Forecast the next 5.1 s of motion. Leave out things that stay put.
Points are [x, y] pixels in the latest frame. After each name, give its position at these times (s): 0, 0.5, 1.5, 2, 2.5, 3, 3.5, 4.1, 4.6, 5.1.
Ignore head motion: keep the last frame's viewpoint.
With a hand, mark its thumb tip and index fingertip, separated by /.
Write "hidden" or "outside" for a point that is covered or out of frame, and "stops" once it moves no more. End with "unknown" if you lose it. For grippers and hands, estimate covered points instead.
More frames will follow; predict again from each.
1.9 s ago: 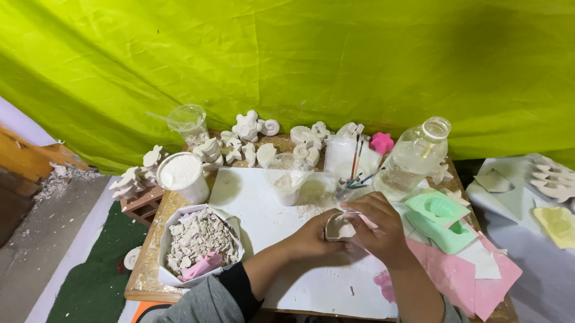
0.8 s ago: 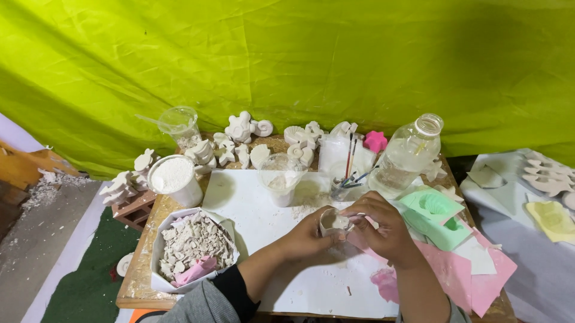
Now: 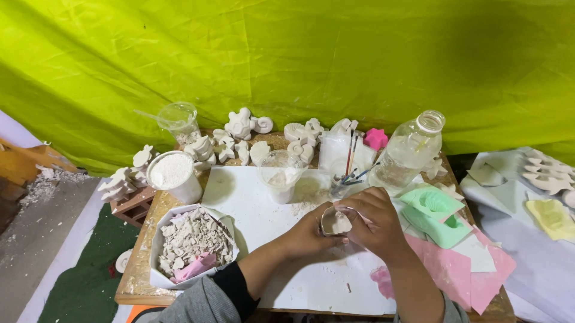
small plaster mixing cup: [335, 223] [331, 225] [330, 226] [333, 223] [331, 221] [331, 226] [329, 229] [325, 231] stops
clear plastic spoon: [348, 212] [339, 217] [338, 225] [343, 213] [344, 209] [339, 213] [333, 220] [331, 218] [336, 215] [335, 215]
left hand: [347, 238]/[346, 216] [347, 241]/[347, 221] [344, 242]/[346, 224] [347, 239]/[346, 217] [344, 238]/[341, 215] [347, 246]/[339, 222] [343, 249]/[336, 227] [322, 253]/[325, 217] [313, 244]/[318, 214] [310, 237]/[308, 219]
right hand: [343, 208]/[335, 207] [338, 212]/[332, 212] [337, 222]/[332, 228] [344, 210]/[336, 212] [345, 204]/[338, 207] [337, 211]/[333, 212] [331, 216]/[325, 222] [330, 215]/[323, 216] [334, 210]/[329, 211] [333, 214]/[330, 217]

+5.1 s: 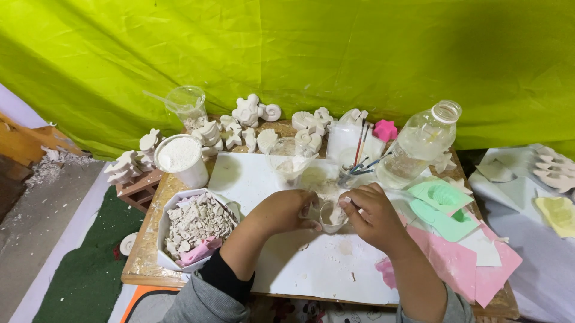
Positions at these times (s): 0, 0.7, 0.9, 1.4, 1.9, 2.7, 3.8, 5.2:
clear plastic spoon: [343, 205] [339, 207] [340, 210] [344, 199] [337, 202] [331, 199] [344, 185] [370, 194]
clear plastic cup of plaster powder: [288, 163] [287, 163] [286, 161] [296, 163] [317, 182] [317, 178] [319, 182] [302, 170]
left hand: [316, 225]/[315, 208] [303, 178]/[266, 153] [307, 172]/[267, 148] [315, 178]/[282, 146] [331, 197]/[306, 162] [326, 192]/[306, 161] [324, 198]/[308, 163] [312, 185]/[284, 154]
right hand: [341, 202]/[337, 206] [339, 203]/[333, 207] [338, 206]/[332, 213] [340, 203]/[340, 188] [340, 208]/[334, 199] [340, 208]/[331, 204] [375, 182]/[367, 179] [404, 175]/[401, 166]

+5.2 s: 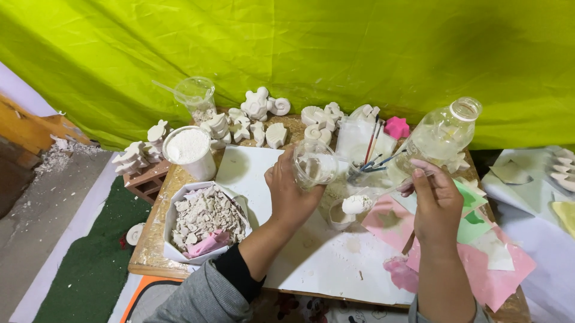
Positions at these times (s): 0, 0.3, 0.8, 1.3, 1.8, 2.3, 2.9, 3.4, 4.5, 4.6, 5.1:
clear plastic spoon: [382, 193] [377, 198] [372, 199] [372, 202] [394, 201] [354, 187] [345, 195] [344, 200] [363, 180] [368, 180] [376, 193]
clear plastic cup of plaster powder: [314, 166] [316, 167] [318, 167] [320, 169] [325, 173] [336, 182] [331, 175] [333, 176] [331, 175] [328, 173] [316, 166]
left hand: [322, 181]/[295, 149] [324, 184]/[295, 150] [327, 185]/[299, 151] [328, 186]/[303, 153] [334, 187]/[314, 152] [342, 197]/[328, 157] [333, 189]/[323, 155] [334, 190]/[327, 154] [337, 193]/[317, 152] [335, 190]/[315, 152] [320, 184]/[298, 145]
right hand: [419, 175]/[416, 165] [404, 177]/[402, 164] [389, 193]/[392, 171] [386, 203]/[387, 185] [444, 212]/[459, 197] [371, 203]/[365, 198] [371, 202]/[362, 198] [359, 205]/[352, 204] [416, 178]/[407, 176] [423, 179]/[413, 175] [417, 173]/[408, 171]

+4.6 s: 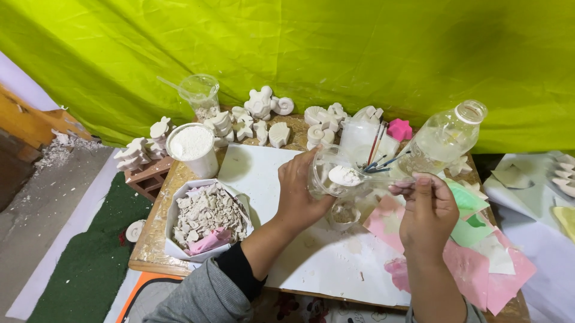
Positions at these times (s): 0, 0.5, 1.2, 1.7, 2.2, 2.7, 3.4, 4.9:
clear plastic spoon: [371, 181] [380, 194] [376, 201] [375, 205] [380, 203] [367, 190] [349, 196] [358, 179]
clear plastic cup of plaster powder: [332, 173] [320, 166] [321, 166] [323, 167] [328, 169] [336, 178] [336, 181] [331, 175]
left hand: [338, 190]/[319, 152] [324, 184]/[302, 144] [327, 182]/[304, 147] [328, 183]/[304, 147] [334, 187]/[316, 147] [341, 192]/[328, 153] [341, 191]/[331, 156] [331, 191]/[321, 149]
right hand: [427, 181]/[417, 177] [421, 175]/[412, 173] [402, 190]/[407, 172] [405, 210]/[410, 191] [402, 207]/[406, 192] [404, 207]/[408, 198] [360, 209]/[355, 197] [409, 179]/[399, 179]

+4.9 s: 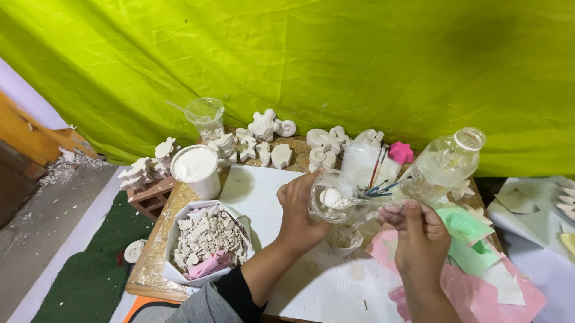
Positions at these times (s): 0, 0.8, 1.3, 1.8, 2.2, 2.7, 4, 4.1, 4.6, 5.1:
clear plastic spoon: [359, 202] [379, 226] [376, 233] [359, 214] [364, 220] [358, 223] [363, 226] [360, 227] [351, 229] [356, 229]
clear plastic cup of plaster powder: [332, 197] [311, 182] [313, 185] [331, 195] [303, 176] [296, 176] stops
left hand: [333, 214]/[323, 172] [323, 193]/[293, 164] [326, 195]/[301, 166] [338, 212]/[319, 172] [316, 191]/[287, 162] [304, 200]/[267, 171] [342, 266]/[343, 221] [343, 265]/[341, 219] [344, 266]/[343, 230] [344, 265]/[343, 217]
right hand: [410, 203]/[400, 202] [414, 219]/[413, 210] [412, 238]/[406, 230] [392, 232]/[388, 228] [379, 211]/[383, 200] [362, 220]/[365, 205] [374, 224]/[369, 218] [369, 225]/[364, 220] [352, 231]/[349, 226] [363, 232]/[358, 224]

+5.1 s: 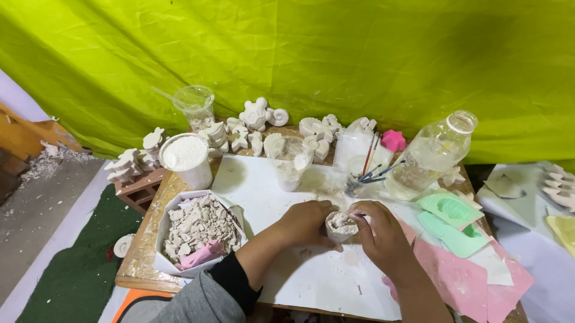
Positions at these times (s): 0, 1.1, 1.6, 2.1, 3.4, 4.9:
small plaster mixing cup: [341, 228] [342, 225] [342, 227] [340, 224] [348, 210] [352, 206]
clear plastic spoon: [350, 216] [354, 220] [353, 221] [352, 222] [373, 181] [373, 174]
clear plastic water bottle: [431, 155] [431, 155] [431, 155] [431, 155] [434, 155] [421, 175]
left hand: [339, 253]/[337, 205] [345, 247]/[347, 231] [348, 248]/[351, 229] [349, 245]/[350, 227] [349, 235]/[358, 195] [354, 221]/[357, 190]
right hand: [357, 218]/[352, 211] [357, 221]/[354, 215] [355, 220]/[354, 214] [355, 224]/[353, 220] [413, 159]/[480, 144] [399, 179]/[447, 168]

